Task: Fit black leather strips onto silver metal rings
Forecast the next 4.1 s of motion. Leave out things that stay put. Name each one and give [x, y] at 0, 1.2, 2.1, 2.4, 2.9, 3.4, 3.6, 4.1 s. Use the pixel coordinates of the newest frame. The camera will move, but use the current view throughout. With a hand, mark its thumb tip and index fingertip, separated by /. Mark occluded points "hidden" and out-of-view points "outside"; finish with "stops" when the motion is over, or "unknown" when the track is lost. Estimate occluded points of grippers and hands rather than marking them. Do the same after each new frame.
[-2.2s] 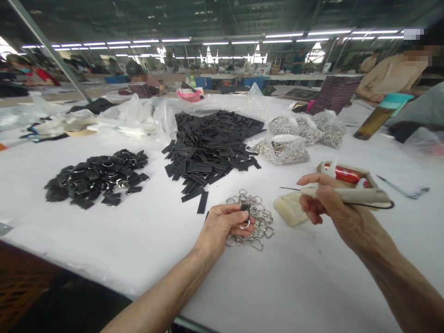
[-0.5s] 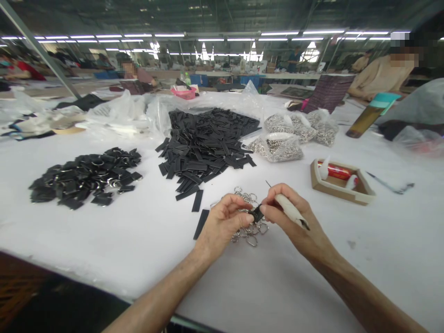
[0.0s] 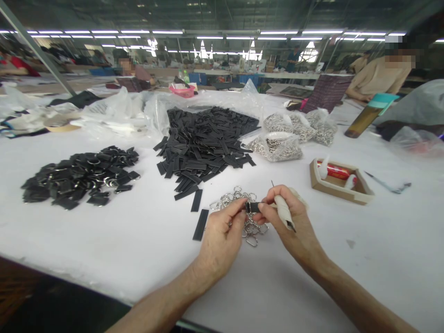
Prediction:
awl with cream handle: [283, 210] [263, 242] [274, 214] [273, 214] [273, 213] [277, 211] [282, 211] [274, 215]
folded black strip with ring: [253, 207] [236, 214] [244, 208] [244, 208] [243, 208] [248, 207] [250, 208] [245, 208]
left hand: [246, 213]/[253, 201] [239, 210]/[236, 215] [251, 214]/[252, 220] [249, 214]/[253, 222] [249, 213]/[248, 220] [253, 217]/[254, 217] [250, 216]/[244, 201] [252, 214]/[253, 213]
right hand: [261, 204]/[269, 206] [249, 228]/[247, 236] [255, 214]/[261, 211] [251, 215]/[260, 211] [251, 212]/[259, 209] [255, 213]/[262, 210] [258, 209]/[266, 206] [252, 213]/[259, 210]

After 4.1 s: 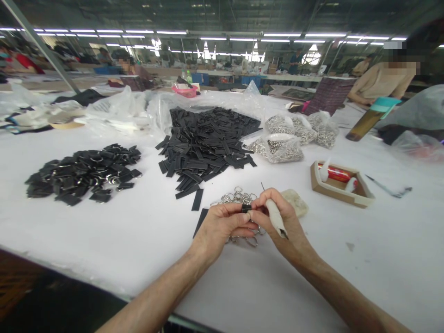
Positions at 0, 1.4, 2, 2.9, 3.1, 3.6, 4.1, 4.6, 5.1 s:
awl with cream handle: [275, 216] [273, 214] [272, 217] [276, 217] [317, 202] [357, 184] [322, 189] [353, 185] [325, 195]
folded black strip with ring: [246, 208] [246, 208] [247, 209] [246, 210] [242, 210] [245, 209] [247, 212] [250, 213] [254, 216]
left hand: [253, 214]/[254, 213] [253, 214]/[252, 216] [255, 215]/[251, 216] [252, 214]/[247, 213] [249, 211]/[244, 212] [249, 211]/[243, 207] [251, 215]/[246, 210] [254, 212]/[253, 216] [261, 219]/[262, 221]
right hand: [253, 213]/[260, 210] [256, 212]/[258, 209] [256, 212]/[258, 210] [258, 210]/[262, 211] [286, 192]/[284, 196] [319, 185]/[321, 194] [303, 195]/[310, 204] [316, 181]/[325, 194] [289, 192]/[296, 205]

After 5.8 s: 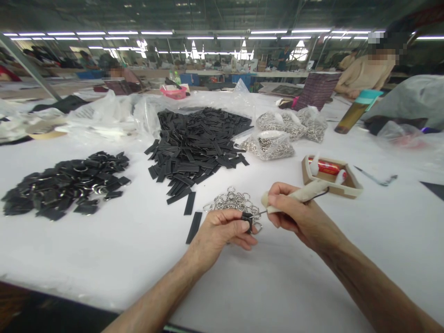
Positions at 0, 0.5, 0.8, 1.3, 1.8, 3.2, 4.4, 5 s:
awl with cream handle: [300, 196] [297, 197] [311, 196] [327, 193] [319, 202] hidden [250, 254] [248, 245]
folded black strip with ring: [248, 222] [248, 224] [247, 224] [243, 222] [237, 219] hidden hidden hidden
black leather strip: [194, 228] [194, 228] [194, 228] [194, 228] [194, 228] [194, 228] [195, 226] [219, 195]
left hand: [251, 222]/[256, 227] [253, 225]/[256, 233] [252, 224]/[253, 232] [247, 220]/[249, 231] [243, 217]/[240, 224] [120, 227]/[122, 224] [194, 227]/[190, 230] [222, 200]/[217, 193]
right hand: [267, 198]/[275, 208] [266, 199]/[272, 209] [276, 195]/[286, 207] [287, 187]/[294, 196] [280, 196]/[286, 202] unknown

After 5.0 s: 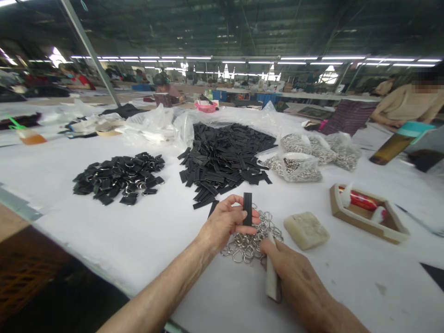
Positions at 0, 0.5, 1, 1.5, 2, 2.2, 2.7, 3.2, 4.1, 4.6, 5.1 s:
awl with cream handle: [271, 266] [273, 261] [277, 260] [281, 264] [263, 268] [280, 253] [285, 212] [285, 215] [295, 214] [274, 242] [266, 246]
black leather strip: [248, 209] [243, 213] [243, 213] [243, 214] [242, 215] [245, 218] [249, 223] [254, 223] [261, 226] [245, 218] [248, 216]
silver metal D-ring: hidden hidden hidden hidden hidden hidden [258, 212] [263, 221] [268, 224] [248, 213] [246, 220]
left hand: [252, 214]/[246, 206] [245, 217]/[244, 210] [246, 217]/[246, 210] [247, 218]/[246, 212] [246, 219]/[245, 214] [249, 222]/[247, 217] [253, 226]/[256, 223] [251, 226]/[262, 229] [257, 233]/[268, 218] [249, 220]/[250, 211] [247, 223]/[249, 213]
right hand: [274, 265]/[261, 263] [276, 262]/[267, 263] [281, 266]/[275, 262] [283, 265]/[277, 264] [274, 261]/[262, 265] [280, 253]/[271, 252] [267, 213]/[276, 211] [272, 220]/[277, 216] [277, 222]/[282, 218] [260, 227]/[258, 226] [257, 232]/[251, 236]

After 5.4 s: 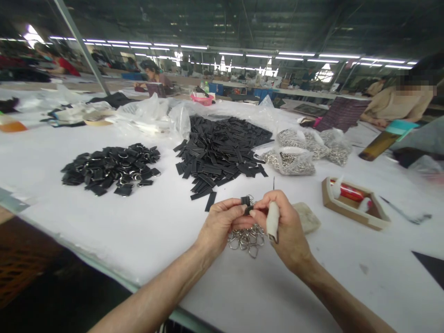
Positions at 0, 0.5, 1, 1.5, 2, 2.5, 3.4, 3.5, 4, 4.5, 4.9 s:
awl with cream handle: [273, 218] [274, 212] [275, 211] [277, 212] [274, 212] [276, 212] [274, 214] [274, 214] [356, 203] [358, 206] [341, 205]
black leather strip: [246, 203] [250, 203] [251, 204] [254, 207] [251, 208] [251, 208] [251, 208] [251, 208] [253, 213] [266, 212] [265, 216]
left hand: [248, 208]/[244, 204] [255, 211]/[256, 209] [254, 210]/[254, 212] [257, 212]/[260, 216] [260, 214]/[262, 212] [259, 213]/[257, 214] [258, 213]/[255, 212] [258, 214]/[254, 212] [258, 213]/[254, 213] [270, 214]/[264, 207] [270, 219]/[264, 213]
right hand: [255, 212]/[260, 210] [258, 210]/[265, 207] [259, 209]/[266, 204] [262, 209]/[267, 206] [260, 212]/[265, 207] [260, 210]/[265, 207] [260, 214]/[264, 209] [261, 213]/[265, 209] [321, 191]/[320, 204] [323, 205]/[329, 211] [317, 208]/[321, 214]

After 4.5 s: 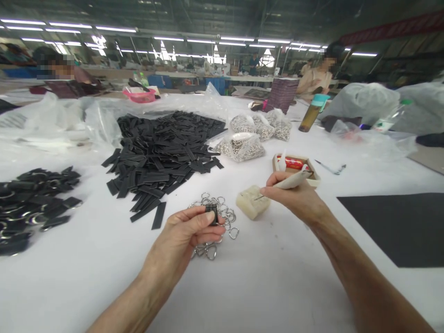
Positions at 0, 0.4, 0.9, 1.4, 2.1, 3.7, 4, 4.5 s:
awl with cream handle: [289, 182] [278, 184] [291, 180] [277, 190] [265, 199] [261, 217] [256, 220] [252, 228]
black leather strip: [212, 215] [214, 218] [217, 222] [223, 224] [226, 231] hidden hidden hidden
black leather strip: [159, 215] [159, 215] [159, 215] [159, 215] [159, 215] [159, 215] [160, 213] [157, 241]
left hand: [216, 216]/[210, 210] [219, 220]/[214, 215] [222, 220]/[222, 221] [228, 227]/[233, 227] [229, 232]/[234, 238] unknown
right hand: [263, 190]/[269, 193] [261, 193]/[265, 197] [264, 187]/[272, 193] [247, 196]/[257, 205] [239, 206]/[249, 213] [238, 214]/[239, 202] [236, 216]/[237, 206] [231, 224]/[229, 213]

